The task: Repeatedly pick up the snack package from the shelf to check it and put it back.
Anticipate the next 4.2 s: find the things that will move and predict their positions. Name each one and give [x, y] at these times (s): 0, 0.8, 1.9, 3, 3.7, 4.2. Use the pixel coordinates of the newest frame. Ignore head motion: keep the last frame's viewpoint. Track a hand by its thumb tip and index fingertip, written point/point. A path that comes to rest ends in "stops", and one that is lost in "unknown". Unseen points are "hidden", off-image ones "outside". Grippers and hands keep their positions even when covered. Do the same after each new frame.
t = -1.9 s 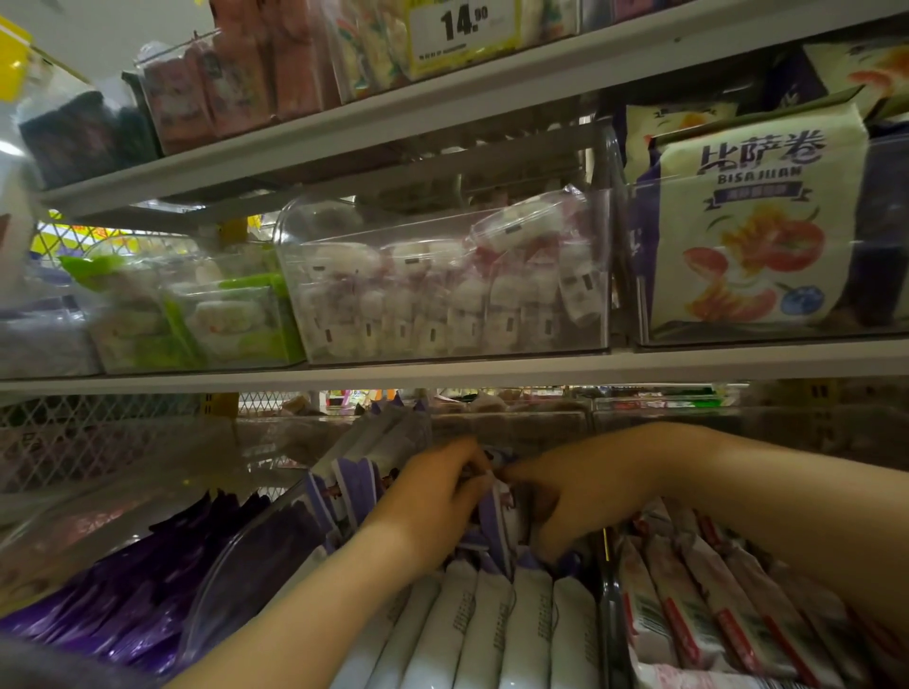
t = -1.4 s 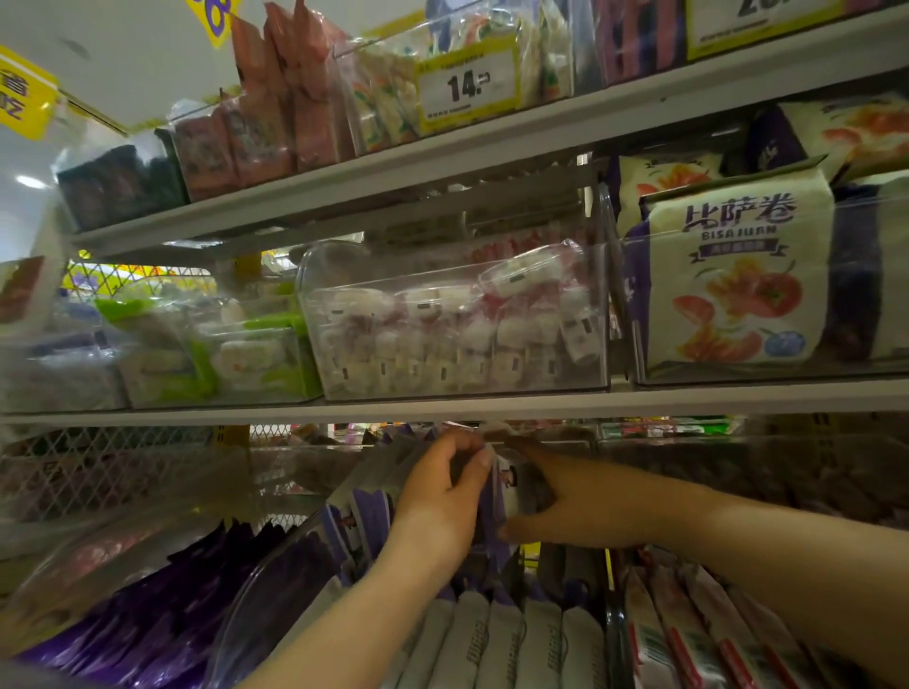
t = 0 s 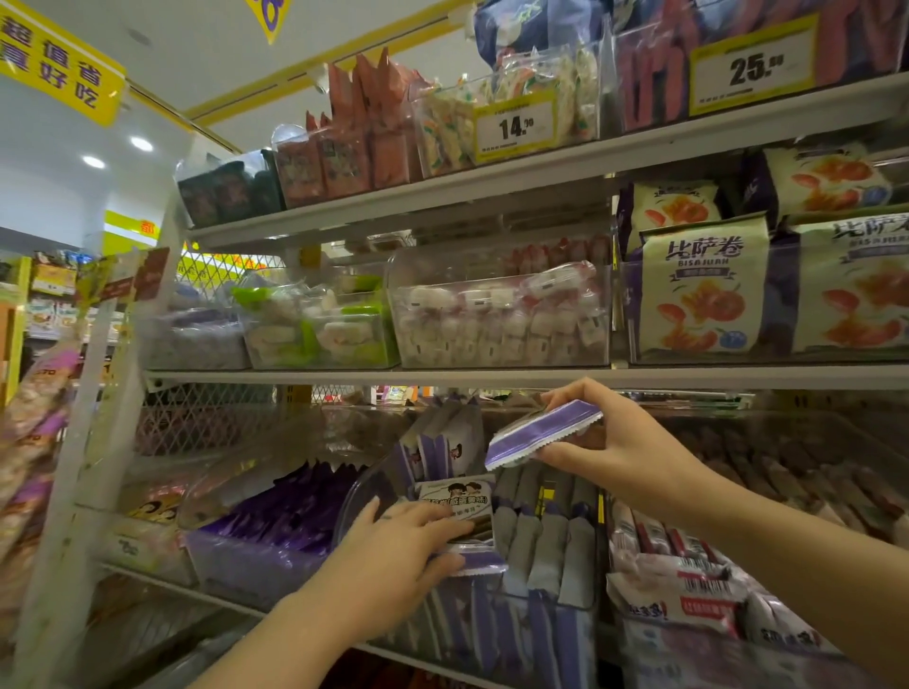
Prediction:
white and purple seaweed roll packet: [543, 432] [491, 478] [466, 635] [488, 521] [454, 572] [466, 569]
white and purple seaweed roll packet: [462, 519] [406, 534] stops
left hand: [460, 547]/[473, 510] [405, 538]/[419, 501] [431, 517]/[454, 521] [472, 561]/[478, 501] [435, 532]/[450, 482] [450, 552]/[421, 463]
right hand: [534, 448]/[540, 417] [488, 456]/[495, 461] [498, 526]/[468, 532] [500, 537]/[471, 529] [489, 544]/[469, 506] [460, 600]/[469, 529]

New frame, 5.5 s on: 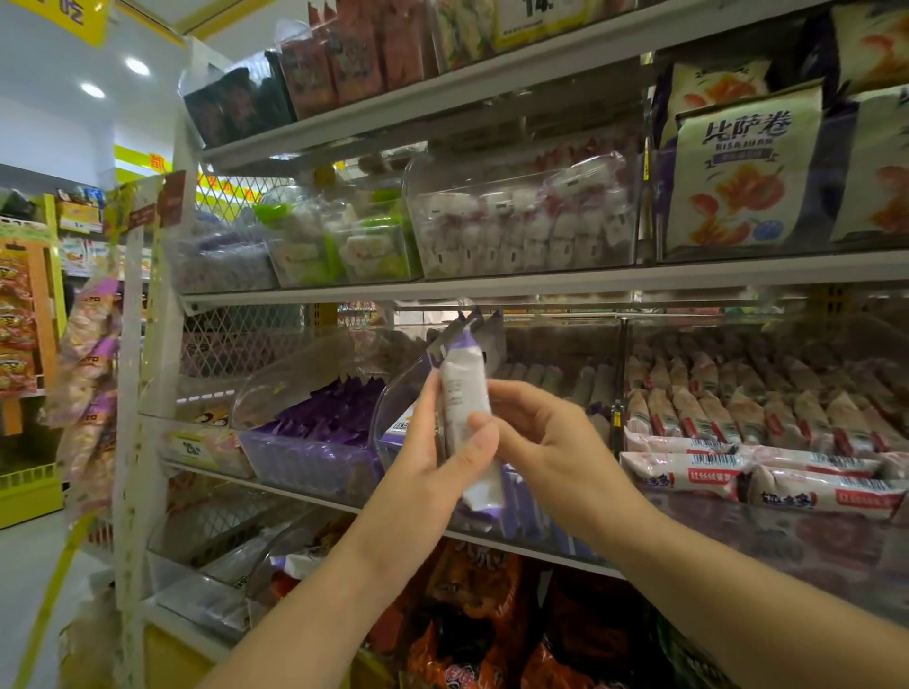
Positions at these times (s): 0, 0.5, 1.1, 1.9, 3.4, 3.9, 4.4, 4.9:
white and purple seaweed roll packet: [470, 423] [491, 390] [568, 380] hidden hidden hidden hidden hidden
white and purple seaweed roll packet: hidden hidden hidden hidden [560, 363] [463, 427] [473, 494] [474, 503]
left hand: [505, 439]/[455, 355] [461, 384]/[490, 364] [479, 426]/[484, 405] [464, 426]/[483, 405] [458, 425]/[465, 390] [457, 414]/[462, 394] [444, 411]/[464, 409] [418, 409]/[461, 422]
right hand: [472, 416]/[460, 379] [496, 439]/[479, 404] [561, 376]/[559, 372] [548, 360]/[550, 362] [596, 321]/[612, 330] [515, 362]/[515, 346] [492, 411]/[469, 426] [509, 406]/[463, 404]

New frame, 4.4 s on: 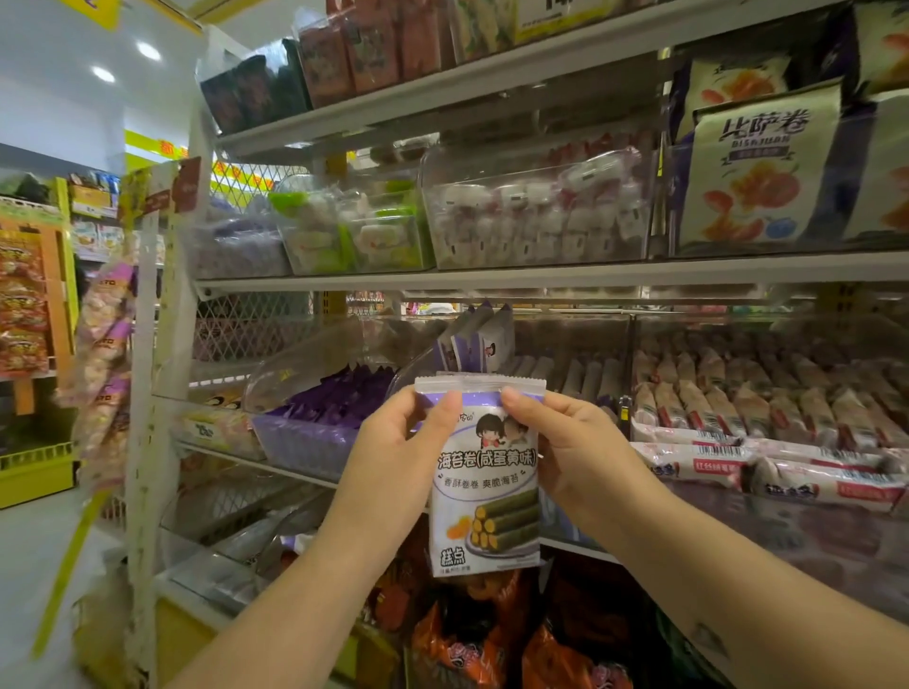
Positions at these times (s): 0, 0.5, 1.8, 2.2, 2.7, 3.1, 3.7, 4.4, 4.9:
white and purple seaweed roll packet: [484, 476] [484, 486] [487, 445] [478, 448] [414, 423] [452, 440] [467, 466] [478, 436] [481, 409]
left hand: [460, 395]/[478, 395] [432, 394]/[474, 407] [447, 441]/[466, 472] [438, 444]/[440, 477] [451, 394]/[474, 395] [435, 426]/[445, 375] [441, 396]/[424, 356] [475, 427]/[421, 335] [498, 455]/[438, 339]
right hand: [505, 398]/[480, 412] [521, 393]/[476, 390] [496, 457]/[472, 464] [490, 450]/[465, 459] [430, 452]/[407, 395] [476, 397]/[461, 359] [441, 457]/[426, 382] [463, 410]/[457, 361] [467, 359]/[464, 339]

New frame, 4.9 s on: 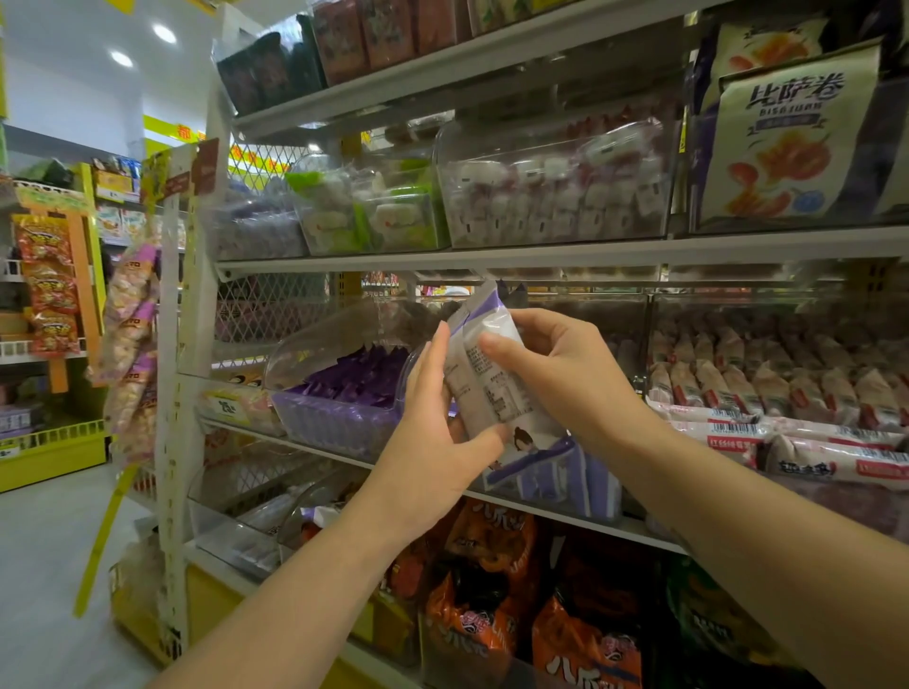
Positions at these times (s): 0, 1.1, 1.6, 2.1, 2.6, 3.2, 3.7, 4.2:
white and purple seaweed roll packet: [494, 384] [557, 340] [567, 346] [562, 356] [568, 358] hidden hidden hidden
left hand: [510, 429]/[452, 315] [486, 365]/[498, 351] [495, 407]/[501, 379] [488, 417]/[496, 375] stops
right hand: [481, 334]/[478, 314] [558, 358]/[541, 334] [569, 337]/[566, 339] [563, 359]/[554, 352] [566, 376]/[571, 379] [541, 346]/[534, 329] [553, 311]/[554, 321] [556, 309]/[550, 317]

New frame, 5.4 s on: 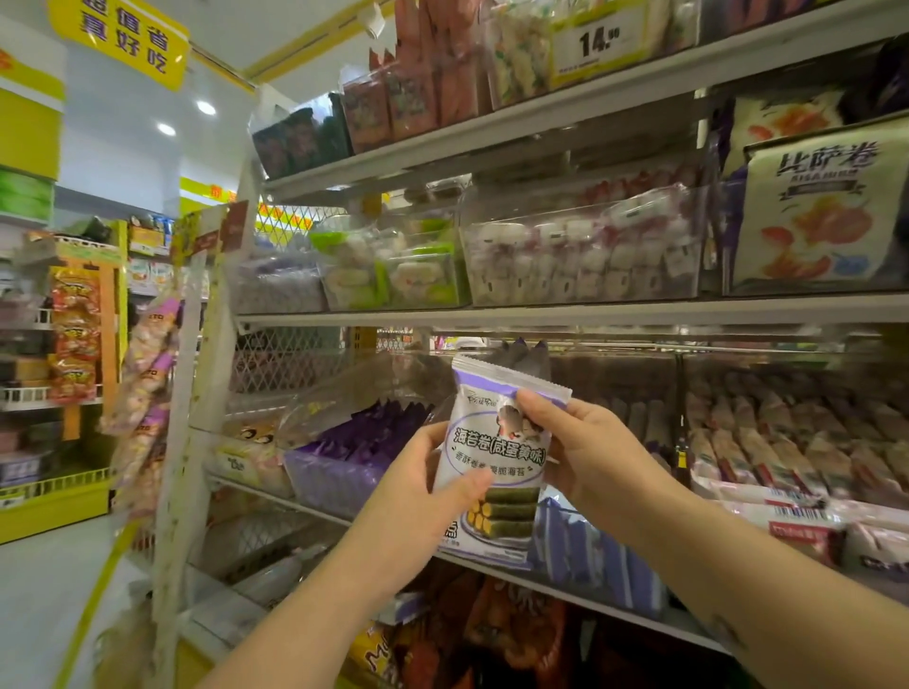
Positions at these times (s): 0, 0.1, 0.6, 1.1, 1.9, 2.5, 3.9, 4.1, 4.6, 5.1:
white and purple seaweed roll packet: [497, 462] [483, 481] [454, 515] [459, 481] [440, 422] [441, 450] [441, 465] [439, 460] [424, 467] [442, 447]
left hand: [494, 471]/[475, 427] [484, 451]/[476, 424] [437, 431]/[457, 443] [399, 388]/[438, 402] [464, 389]/[422, 374] [413, 419]/[425, 373] [408, 422]/[424, 385] [394, 419]/[406, 389] [382, 433]/[406, 408] [437, 492]/[387, 372]
right hand: [513, 397]/[491, 411] [502, 413]/[483, 421] [488, 418]/[453, 436] [474, 434]/[452, 462] [435, 418]/[424, 383] [457, 421]/[448, 353] [484, 488]/[450, 433] [452, 470]/[432, 423] [410, 512]/[392, 418] [433, 478]/[422, 403]

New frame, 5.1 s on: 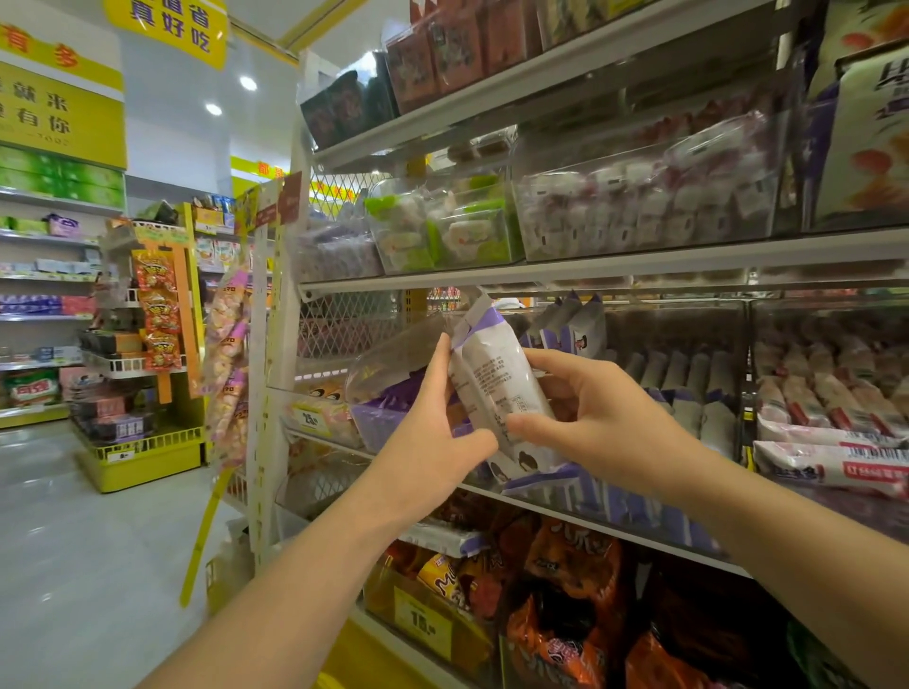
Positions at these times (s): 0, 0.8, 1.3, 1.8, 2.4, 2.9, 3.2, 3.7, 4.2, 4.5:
white and purple seaweed roll packet: hidden hidden [557, 370] [557, 370] [557, 370] [557, 370] [557, 370] [557, 370] [561, 359] [565, 335]
white and purple seaweed roll packet: [504, 393] [590, 352] [647, 356] [607, 346] [611, 369] [607, 379] hidden hidden hidden hidden
white and purple seaweed roll packet: [585, 328] [585, 328] [585, 328] [581, 332] [583, 327] [590, 330] [600, 335] [652, 357] [646, 363] [646, 363]
white and purple seaweed roll packet: [560, 325] hidden hidden hidden hidden hidden hidden [606, 331] [584, 353] [594, 351]
left hand: [500, 435]/[448, 327] [563, 351]/[600, 359] [594, 374]/[601, 358] [585, 370]/[596, 357] [576, 348]/[586, 326] [587, 334]/[600, 330] [602, 334]/[613, 321] [618, 367]/[631, 345] [576, 438]/[599, 378] [552, 367]/[574, 344]
right hand: [498, 420]/[487, 351] [579, 400]/[561, 340] [632, 369]/[633, 355] [595, 366]/[584, 348] [605, 375]/[602, 360] [613, 384]/[606, 381] [624, 353]/[615, 360] [623, 349]/[630, 355] [600, 374]/[570, 340] [596, 355]/[582, 349]

